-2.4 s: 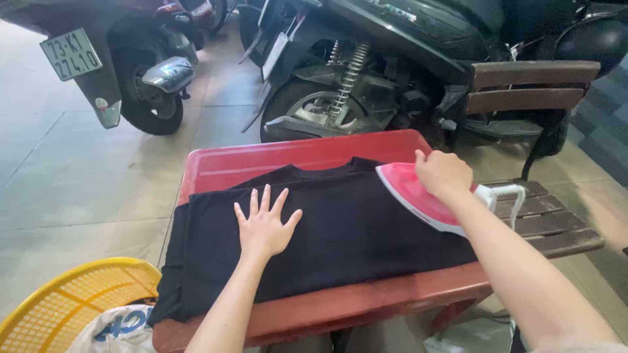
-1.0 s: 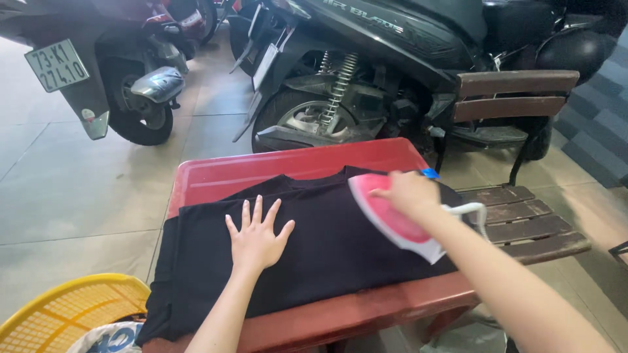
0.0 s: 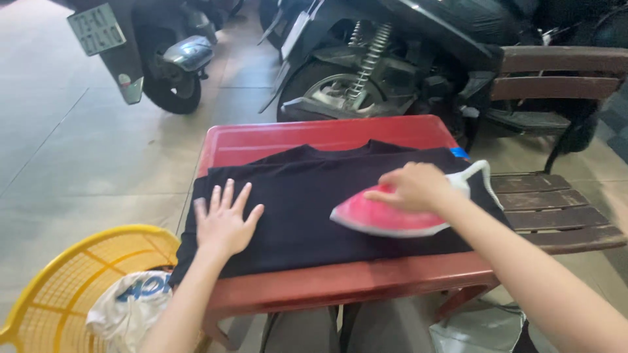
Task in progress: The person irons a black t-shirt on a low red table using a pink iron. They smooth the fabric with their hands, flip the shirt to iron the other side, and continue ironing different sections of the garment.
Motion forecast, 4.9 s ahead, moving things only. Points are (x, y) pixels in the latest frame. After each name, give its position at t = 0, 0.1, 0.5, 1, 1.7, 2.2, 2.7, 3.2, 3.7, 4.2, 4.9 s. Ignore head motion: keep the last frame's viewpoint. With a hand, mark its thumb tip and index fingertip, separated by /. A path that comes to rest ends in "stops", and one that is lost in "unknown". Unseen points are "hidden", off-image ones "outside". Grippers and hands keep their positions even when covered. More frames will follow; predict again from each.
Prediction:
pink iron: (394, 210) (383, 230) (370, 235) (355, 238) (360, 245) (329, 252) (283, 266) (278, 268) (357, 258) (306, 226) (323, 206)
left hand: (260, 205)/(248, 187) (251, 213)/(240, 193) (244, 217)/(233, 196) (240, 219)/(230, 197) (241, 276)/(248, 276) (205, 272)/(210, 263) (199, 274)/(185, 246) (200, 274)/(185, 243) (202, 271)/(210, 230) (206, 255)/(212, 230) (201, 258)/(213, 228)
right hand: (364, 197)/(378, 189) (356, 208)/(371, 211) (345, 219)/(357, 220) (329, 220)/(342, 219) (332, 226)/(345, 226) (298, 240)/(314, 229) (248, 250)/(271, 243) (244, 251)/(265, 245) (328, 230)/(344, 228) (272, 210)/(289, 203) (290, 184)/(314, 191)

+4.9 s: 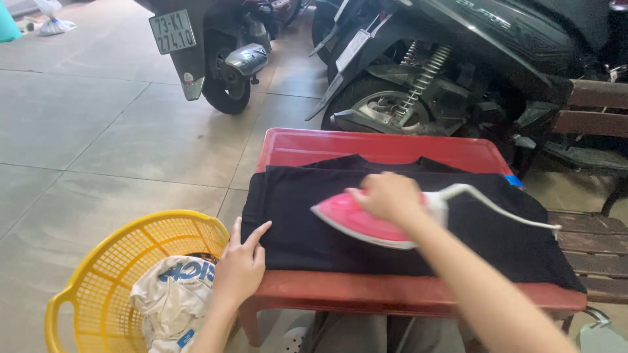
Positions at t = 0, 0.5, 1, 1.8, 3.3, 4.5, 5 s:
pink iron: (378, 216) (464, 211) (379, 200) (427, 194) (330, 182) (318, 217) (328, 254)
left hand: (258, 248)/(270, 223) (260, 250)/(268, 224) (259, 250)/(269, 224) (260, 251)/(269, 224) (257, 252)/(267, 225) (229, 236)/(226, 218) (220, 232)/(225, 218)
right hand: (348, 190)/(369, 201) (437, 179)/(452, 186) (353, 169)/(374, 180) (400, 164)/(419, 170) (290, 168)/(326, 164) (283, 229)/(303, 203) (298, 273)/(316, 243)

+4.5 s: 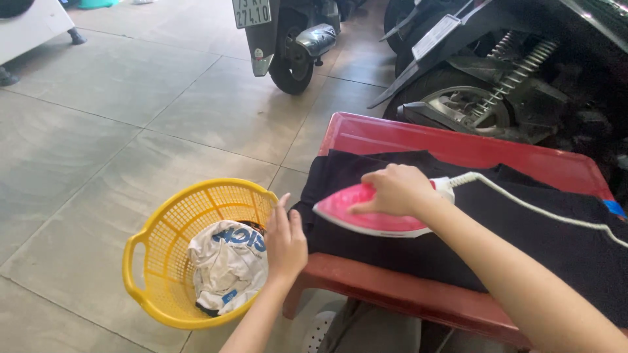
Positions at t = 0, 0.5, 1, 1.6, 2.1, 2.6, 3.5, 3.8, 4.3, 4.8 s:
pink iron: (381, 209) (389, 249) outside outside outside stops
black t-shirt: (432, 245) (432, 245) (432, 245) (432, 245) (432, 245) (424, 231) (441, 193) (443, 187) (460, 175) (472, 244)
left hand: (292, 212)/(290, 194) (285, 206)/(289, 194) (307, 218)/(297, 201) (456, 226)/(463, 203) (537, 317)/(542, 295) (353, 166)/(337, 144) (363, 114)/(355, 112) (358, 114)/(354, 110) (356, 114)/(359, 108) (314, 259)/(318, 262)
right hand: (347, 215)/(368, 192) (359, 261)/(378, 235) outside outside outside outside (577, 165)/(585, 161) (575, 164)/(585, 162) outside outside

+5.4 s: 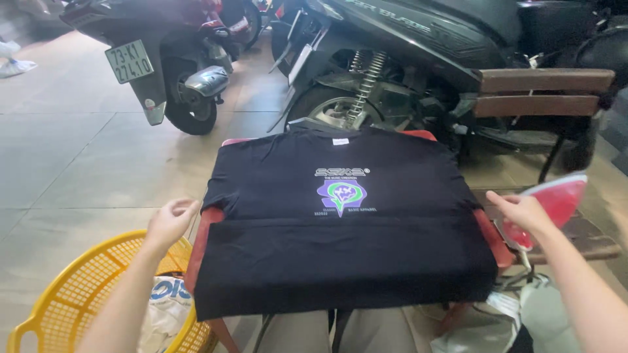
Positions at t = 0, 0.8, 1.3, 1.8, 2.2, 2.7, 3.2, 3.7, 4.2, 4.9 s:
pink iron: (549, 207) (549, 207) (549, 207) (549, 207) (549, 207) (549, 207) (549, 207) (539, 210) (565, 223) (479, 247)
black t-shirt: (341, 221) (340, 226) (340, 210) (337, 189) (339, 209) (339, 208) (324, 207) stops
left hand: (198, 203)/(193, 205) (217, 163)/(212, 165) (215, 154)/(210, 157) (358, 211)/(358, 188) (282, 215)/(271, 198) (313, 236)/(302, 209) (236, 235)/(214, 221) (383, 230)/(382, 207) stops
right hand: (488, 194)/(493, 207) (484, 180)/(482, 170) (481, 145)/(483, 139) (365, 215)/(365, 195) (439, 209)/(455, 198) (408, 223)/(417, 202) (493, 246)/(507, 228) (529, 226)/(540, 231) (571, 206)/(573, 218) (469, 213)/(471, 219)

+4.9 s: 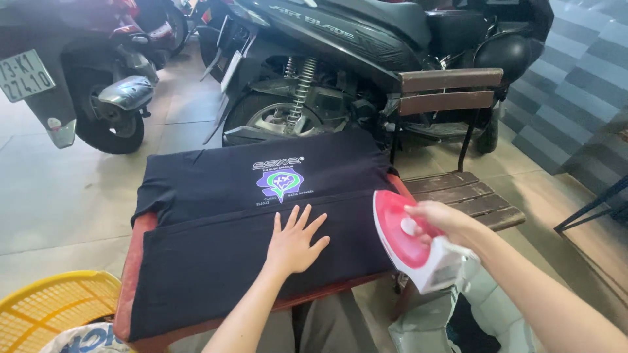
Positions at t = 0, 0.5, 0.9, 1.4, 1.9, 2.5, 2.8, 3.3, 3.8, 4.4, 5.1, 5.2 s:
pink iron: (417, 238) (418, 237) (417, 236) (424, 247) (420, 247) (402, 255) (387, 221) (376, 227) (352, 232) (326, 247) (360, 206) (328, 222)
left hand: (329, 237)/(324, 218) (326, 237)/(322, 217) (326, 236)/(322, 217) (326, 236)/(322, 217) (326, 238)/(322, 218) (324, 238)/(321, 218) (310, 234)/(304, 215) (215, 230)/(206, 215) (212, 230)/(203, 215) stops
right hand: (405, 209)/(408, 213) (411, 208)/(415, 214) (410, 208)/(413, 214) (414, 219)/(420, 226) (413, 220)/(418, 228) (380, 235)/(396, 236) (361, 195)/(386, 204) (354, 199)/(377, 207) (329, 214)/(351, 211) (307, 232)/(327, 227) (343, 181)/(362, 197) (310, 207)/(324, 203)

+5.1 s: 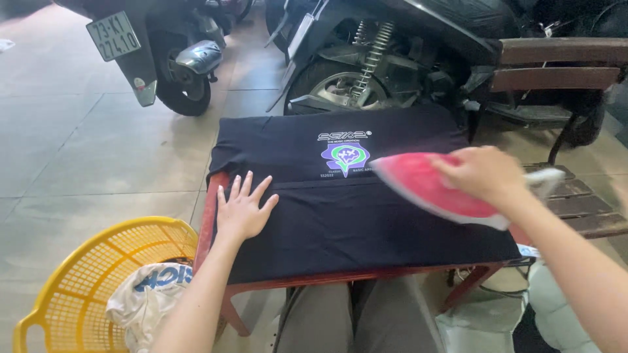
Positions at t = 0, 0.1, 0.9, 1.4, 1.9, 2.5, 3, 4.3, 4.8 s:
pink iron: (442, 188) (405, 201) (441, 195) (354, 200) (319, 231) (281, 232) (281, 203) (278, 206) (279, 242)
left hand: (277, 198)/(270, 177) (277, 195)/(269, 180) (308, 217)/(313, 192) (246, 217)/(236, 196) (225, 212)/(228, 193) (223, 212)/(225, 193) (217, 216)/(216, 197) (217, 210)/(223, 194) (192, 223)/(199, 212)
right hand: (427, 158)/(445, 178) (389, 182)/(401, 181) (420, 171)/(445, 177) (318, 186)/(353, 181) (297, 242)/(324, 215) (266, 245)/(287, 215) (244, 202)/(284, 186) (245, 212)/(281, 190) (256, 252)/(295, 227)

